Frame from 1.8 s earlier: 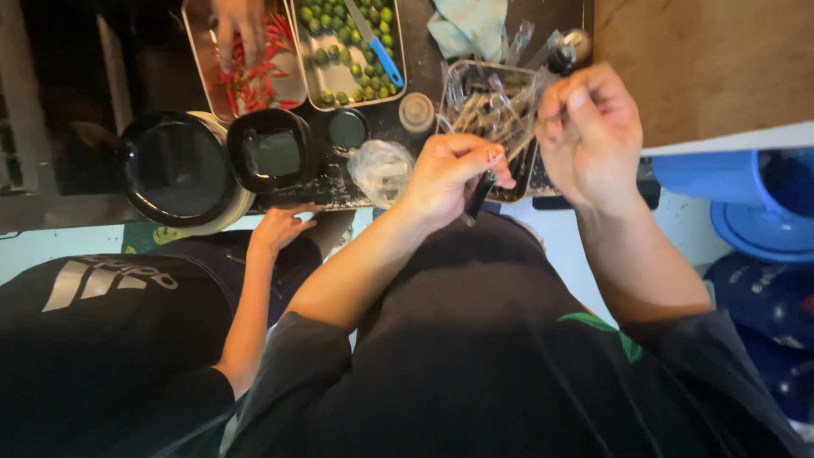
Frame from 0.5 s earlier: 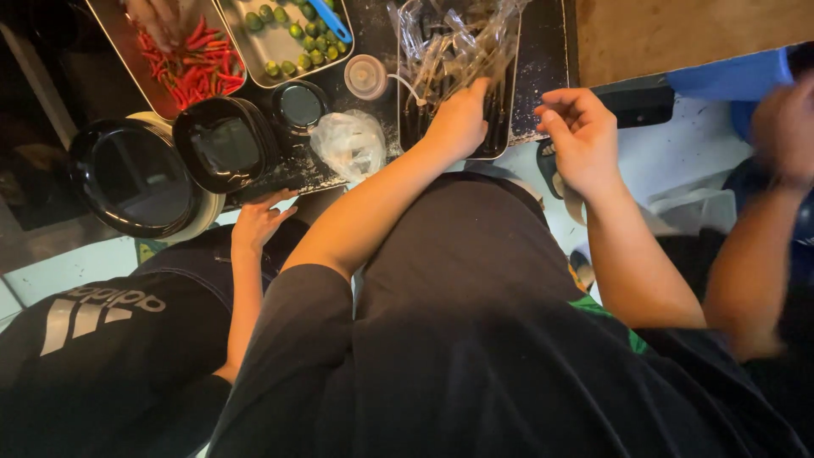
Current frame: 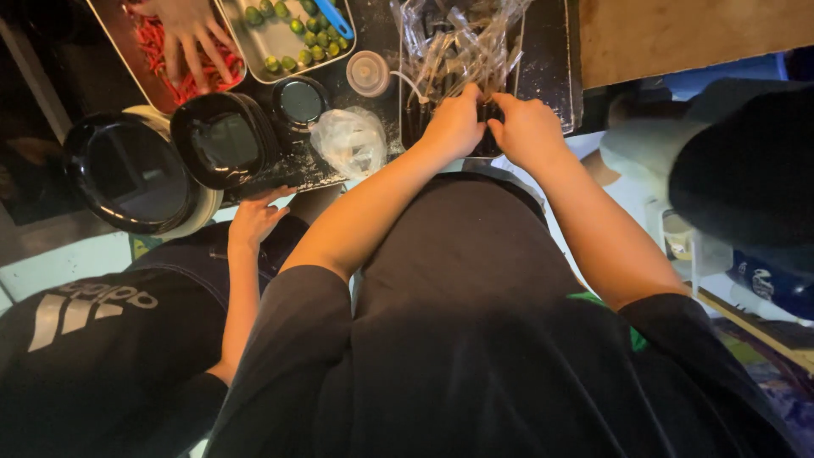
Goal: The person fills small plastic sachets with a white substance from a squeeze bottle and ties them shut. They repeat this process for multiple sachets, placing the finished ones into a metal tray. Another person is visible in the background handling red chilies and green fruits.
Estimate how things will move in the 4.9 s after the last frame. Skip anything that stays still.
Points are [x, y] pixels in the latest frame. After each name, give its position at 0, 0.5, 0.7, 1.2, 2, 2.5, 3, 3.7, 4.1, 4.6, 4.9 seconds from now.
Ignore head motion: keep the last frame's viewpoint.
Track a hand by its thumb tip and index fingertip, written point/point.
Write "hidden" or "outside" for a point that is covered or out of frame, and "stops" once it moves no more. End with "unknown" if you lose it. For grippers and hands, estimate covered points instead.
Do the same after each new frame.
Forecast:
plastic squeeze bottle: [369, 74] [369, 74] [369, 74] [369, 74] [369, 74] [369, 74] [369, 74] [369, 74] [366, 73] [410, 97] [412, 97]
narrow clear plastic sachet: hidden hidden hidden hidden [368, 159] [396, 136] [378, 154] [303, 162] [274, 151] [316, 157] [328, 150]
left hand: [481, 125]/[479, 101] [418, 152]/[418, 162] [351, 143]/[347, 149] [343, 141]/[338, 146] [346, 180]/[354, 177] [361, 199]/[361, 185] [373, 199]/[337, 127] [299, 154]/[302, 153] [272, 148]/[280, 145] [305, 158]/[303, 152] [321, 155]/[314, 147]
right hand: [493, 123]/[492, 99] [495, 126]/[495, 111] [495, 130]/[492, 120] [465, 135]/[459, 127] [412, 125]/[406, 106] [459, 60]/[454, 63] [398, 139]/[402, 136] [368, 125]/[368, 41] [350, 103]/[344, 56] [398, 127]/[377, 63] [397, 126]/[387, 59]

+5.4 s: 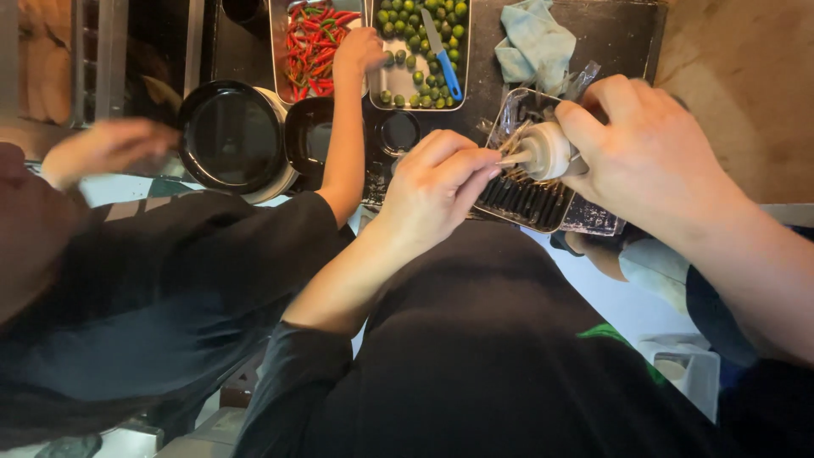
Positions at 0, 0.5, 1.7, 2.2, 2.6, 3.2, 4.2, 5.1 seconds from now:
plastic squeeze bottle: [560, 149] [611, 134] [676, 127] [681, 128] [683, 119] [690, 116] [645, 116] [467, 127]
narrow clear plastic sachet: [500, 164] [532, 174] [561, 189] [586, 177] [605, 164] [612, 159] [569, 147] [452, 119]
left hand: [495, 166]/[497, 156] [529, 176]/[531, 164] [556, 159]/[605, 145] [583, 169]/[626, 141] [593, 169]/[637, 133] [599, 172]/[641, 138] [564, 144]/[582, 132] [445, 113]/[453, 98]
right hand: [565, 167]/[569, 113] [628, 108]/[593, 99] [649, 111]/[652, 83] [596, 256]/[694, 65] [648, 115]/[705, 60] [611, 224]/[721, 63] [672, 170]/[695, 83] [447, 152]/[477, 95]

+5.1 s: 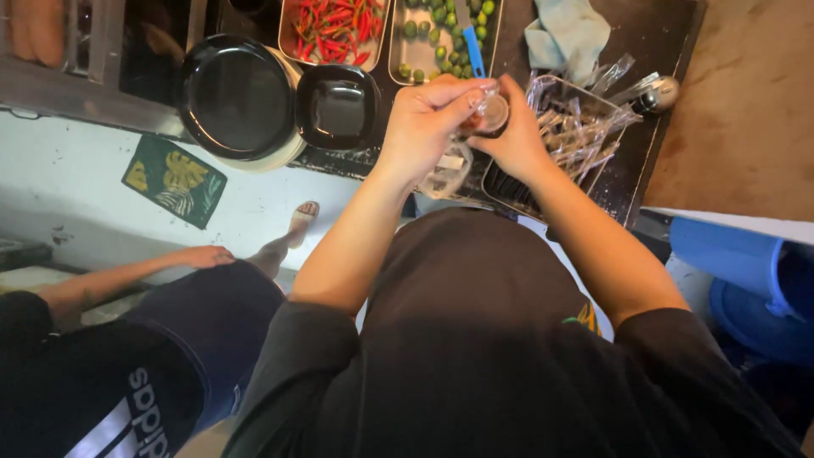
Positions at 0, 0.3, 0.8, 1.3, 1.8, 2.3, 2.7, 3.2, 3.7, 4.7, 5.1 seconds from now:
plastic squeeze bottle: [491, 113] hidden hidden hidden hidden hidden hidden [510, 113] stops
narrow clear plastic sachet: [485, 104] [522, 118] [547, 131] [586, 130] [572, 131] [508, 105] [534, 131] [541, 142] [549, 145] [590, 147] [566, 129]
left hand: [479, 98]/[488, 82] [518, 116]/[521, 80] [561, 141]/[560, 137] [570, 137]/[576, 130] [548, 137]/[561, 137] [510, 96]/[507, 116] [538, 117]/[535, 127] [550, 129]/[546, 137] [559, 125]/[550, 138] [557, 154]/[540, 155] [582, 127]/[580, 126]
right hand: [467, 138]/[504, 80] [535, 113]/[522, 87] [552, 117]/[560, 120] [631, 117]/[622, 122] [649, 109]/[621, 127] [527, 142]/[568, 81] [546, 161]/[539, 111] [561, 144]/[533, 151] [562, 153]/[536, 157] [649, 164]/[641, 158] [568, 147]/[543, 162]

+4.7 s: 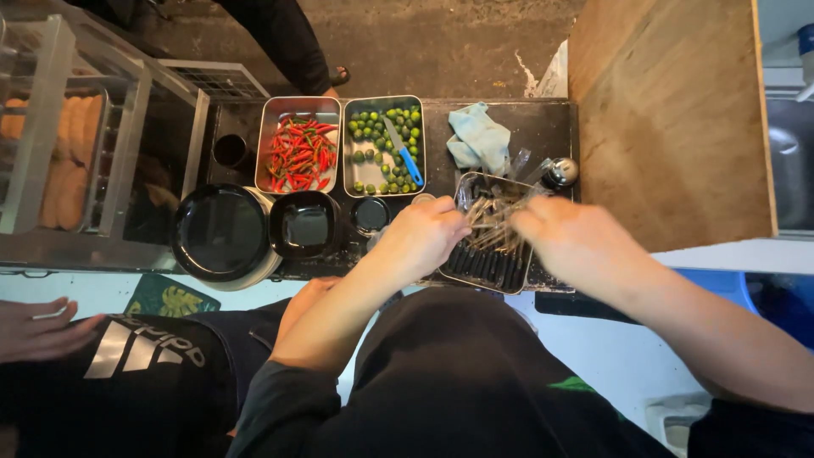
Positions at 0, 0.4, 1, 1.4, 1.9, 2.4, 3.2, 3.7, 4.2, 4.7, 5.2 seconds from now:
narrow clear plastic sachet: [490, 223] [466, 213] [461, 244] [476, 264] [482, 267] [480, 271] [474, 254] [472, 255] [463, 266] [473, 253] [490, 251]
left hand: [467, 232]/[455, 235] [467, 210]/[464, 210] [463, 245]/[456, 247] [470, 268]/[466, 263] [471, 270]/[467, 264] [471, 272]/[468, 266] [471, 247]/[468, 247] [469, 238]/[466, 236] [470, 257]/[465, 247] [477, 254]/[474, 244] [487, 251]/[488, 260]
right hand: [534, 228]/[529, 225] [480, 225]/[465, 240] [467, 248]/[474, 238] [469, 267]/[493, 255] [471, 268]/[495, 254] [470, 269]/[497, 256] [473, 251]/[492, 261] [470, 247]/[485, 253] [468, 259]/[482, 248] [479, 248]/[480, 250] [498, 238]/[499, 243]

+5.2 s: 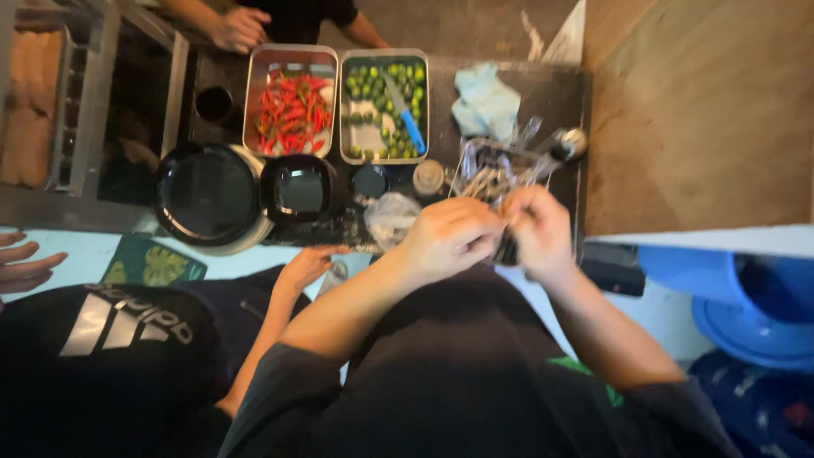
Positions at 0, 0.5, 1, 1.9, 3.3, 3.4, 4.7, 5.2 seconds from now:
left hand: [500, 226]/[500, 236] [496, 222]/[500, 222] [496, 216]/[497, 231] [500, 228]/[506, 226] [389, 239]/[400, 215] [399, 225]/[394, 224] [457, 256]/[450, 268] [431, 257]/[423, 266]
right hand: [508, 211]/[509, 216] [528, 186]/[525, 192] [557, 187]/[548, 181] [604, 213]/[619, 197] [515, 224]/[511, 222] [511, 225]/[508, 223] [463, 218]/[437, 218] [480, 219]/[481, 204]

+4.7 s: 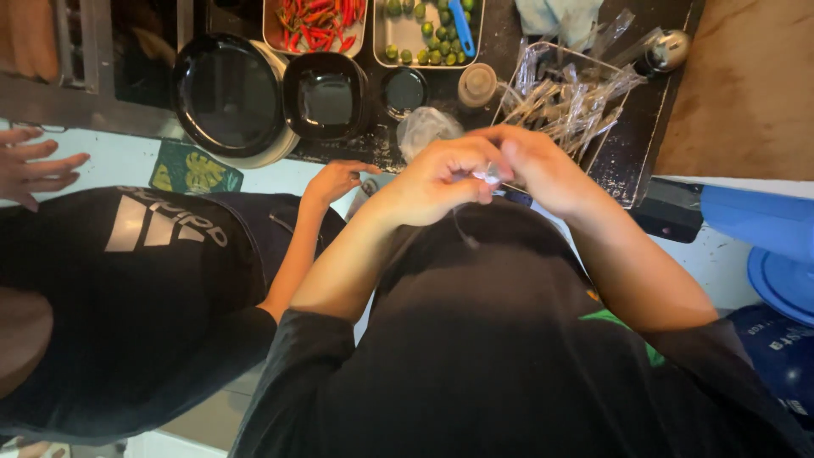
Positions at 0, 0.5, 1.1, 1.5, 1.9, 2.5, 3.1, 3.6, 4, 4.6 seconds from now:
plastic squeeze bottle: [477, 85] [477, 85] [477, 85] [477, 85] [477, 85] [477, 85] [477, 85] [480, 83] [502, 97] [549, 119]
narrow clear plastic sachet: [483, 177] [479, 163] [513, 154] [509, 158] [490, 158] [490, 150] [451, 143] [424, 143] [441, 132] [480, 134]
left hand: [498, 189]/[488, 202] [467, 188]/[457, 198] [516, 147]/[518, 141] [507, 164]/[506, 151] [491, 151]/[490, 156] [490, 144]/[488, 148] [450, 142]/[447, 144] [422, 146]/[414, 150] [434, 136]/[429, 132] [481, 136]/[470, 130]
right hand: [511, 141]/[478, 139] [532, 144]/[536, 124] [513, 143]/[525, 126] [508, 140]/[515, 127] [496, 142]/[505, 124] [491, 144]/[496, 135] [519, 109]/[522, 114] [459, 109]/[476, 65] [484, 121]/[492, 72] [526, 139]/[550, 78]

